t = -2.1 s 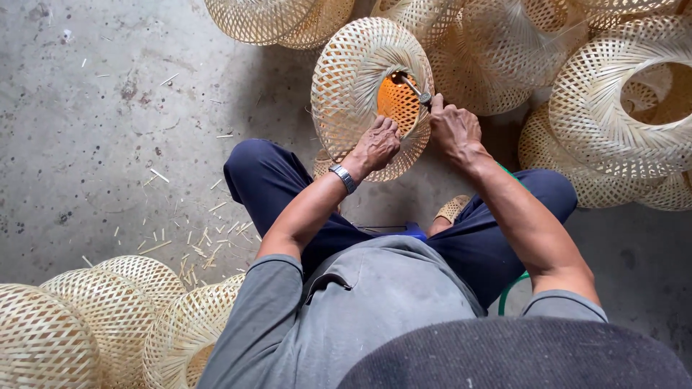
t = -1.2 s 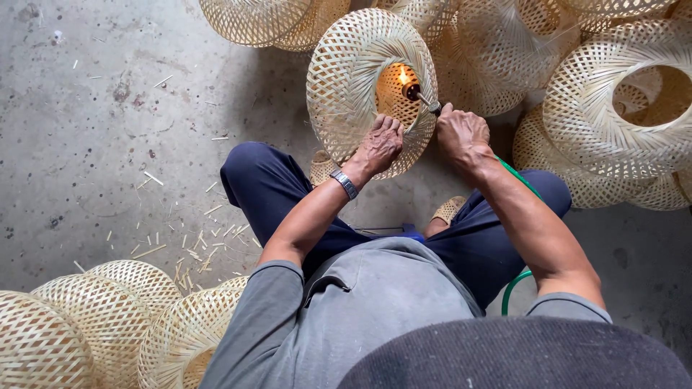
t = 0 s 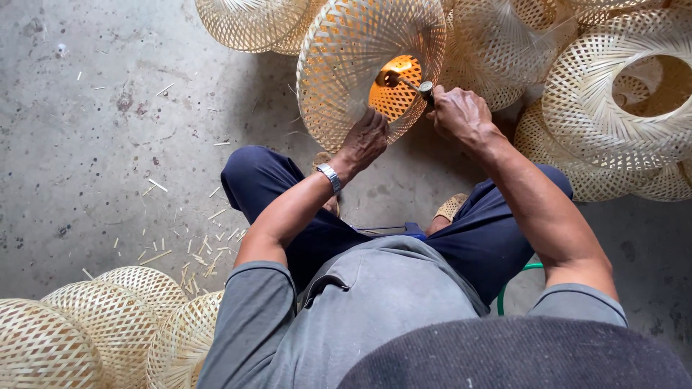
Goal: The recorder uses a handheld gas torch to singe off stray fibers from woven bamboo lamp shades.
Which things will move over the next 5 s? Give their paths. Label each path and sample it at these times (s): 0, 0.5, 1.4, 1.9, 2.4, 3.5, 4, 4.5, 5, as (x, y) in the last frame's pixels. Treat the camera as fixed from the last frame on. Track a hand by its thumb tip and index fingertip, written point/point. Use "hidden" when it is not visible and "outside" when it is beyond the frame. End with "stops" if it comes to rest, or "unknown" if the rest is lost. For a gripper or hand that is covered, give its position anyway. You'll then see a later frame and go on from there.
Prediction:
woven bamboo lamp shade: (371, 70) (382, 70) (394, 66) (409, 58) (420, 63) (411, 69) (397, 71) (372, 109) (363, 113)
gas torch with green hose: (424, 90) (422, 92) (432, 107) (430, 110) (427, 103) (422, 115) (415, 107) stops
left hand: (378, 138)/(375, 121) (367, 135)/(371, 123) (369, 135)/(373, 122) (370, 135)/(374, 127) (375, 137)/(374, 134) (374, 149)/(383, 131) (384, 160)/(387, 133) (415, 160)/(402, 126) (400, 163)/(408, 143)
right hand: (435, 109)/(443, 104) (435, 114)/(441, 97) (452, 123)/(452, 119) (433, 130)/(440, 133) (428, 126)/(434, 117) (426, 134)/(430, 117) (419, 127)/(422, 110) (418, 122)/(422, 109) (422, 122)/(430, 104)

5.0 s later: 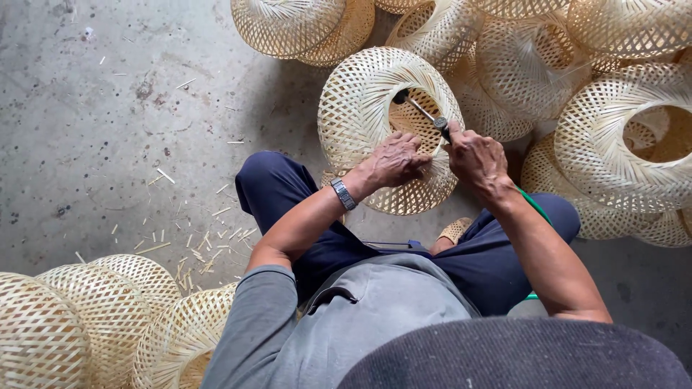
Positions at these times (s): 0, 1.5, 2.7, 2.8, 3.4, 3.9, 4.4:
woven bamboo lamp shade: (390, 128) (376, 96) (381, 78) (381, 77) (391, 76) (392, 76) (401, 76)
gas torch with green hose: (439, 124) (439, 106) (440, 104) (443, 96) (445, 114) (454, 107) (448, 95)
left hand: (421, 180)/(430, 161) (407, 162)/(403, 153) (386, 148)/(391, 132) (385, 147)/(396, 130) (388, 150)/(407, 131) (390, 148)/(411, 131) (395, 153)/(414, 136)
right hand: (448, 143)/(457, 127) (458, 120)/(461, 118) (445, 122)/(456, 113) (450, 118)/(458, 109) (455, 128)/(456, 123) (459, 129)/(471, 118) (454, 119)/(460, 102)

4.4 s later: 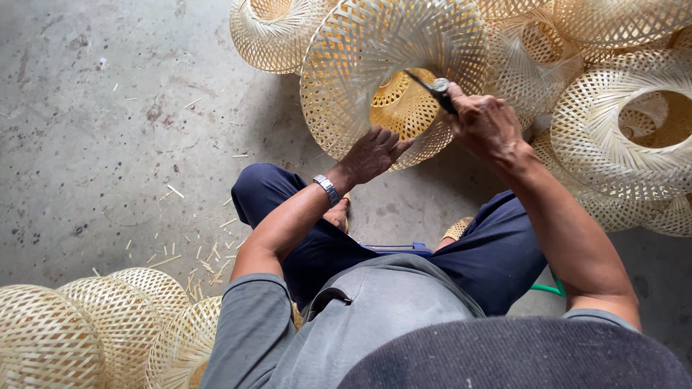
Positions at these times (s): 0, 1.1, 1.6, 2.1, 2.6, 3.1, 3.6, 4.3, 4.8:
woven bamboo lamp shade: (393, 76) (452, 78) (421, 83) (407, 113) (387, 131) (385, 92) (381, 80) (383, 77) (406, 77)
gas torch with green hose: (439, 91) (460, 115) (449, 128) (450, 118) (446, 121) (436, 103) (443, 98) (443, 101) (428, 104)
left hand: (393, 153)/(411, 135) (391, 151)/(411, 142) (400, 172)/(427, 149) (416, 175)/(439, 149) (438, 178)/(433, 148) (413, 163)/(404, 154) (386, 151)/(386, 139) (386, 151)/(402, 132) (388, 158)/(412, 142)
right hand: (447, 114)/(453, 97) (462, 136)/(460, 136) (456, 150)/(456, 124) (455, 141)/(464, 111) (468, 138)/(467, 120) (457, 111)/(454, 115) (460, 109)/(465, 109) (456, 117)/(459, 114) (434, 126)/(431, 106)

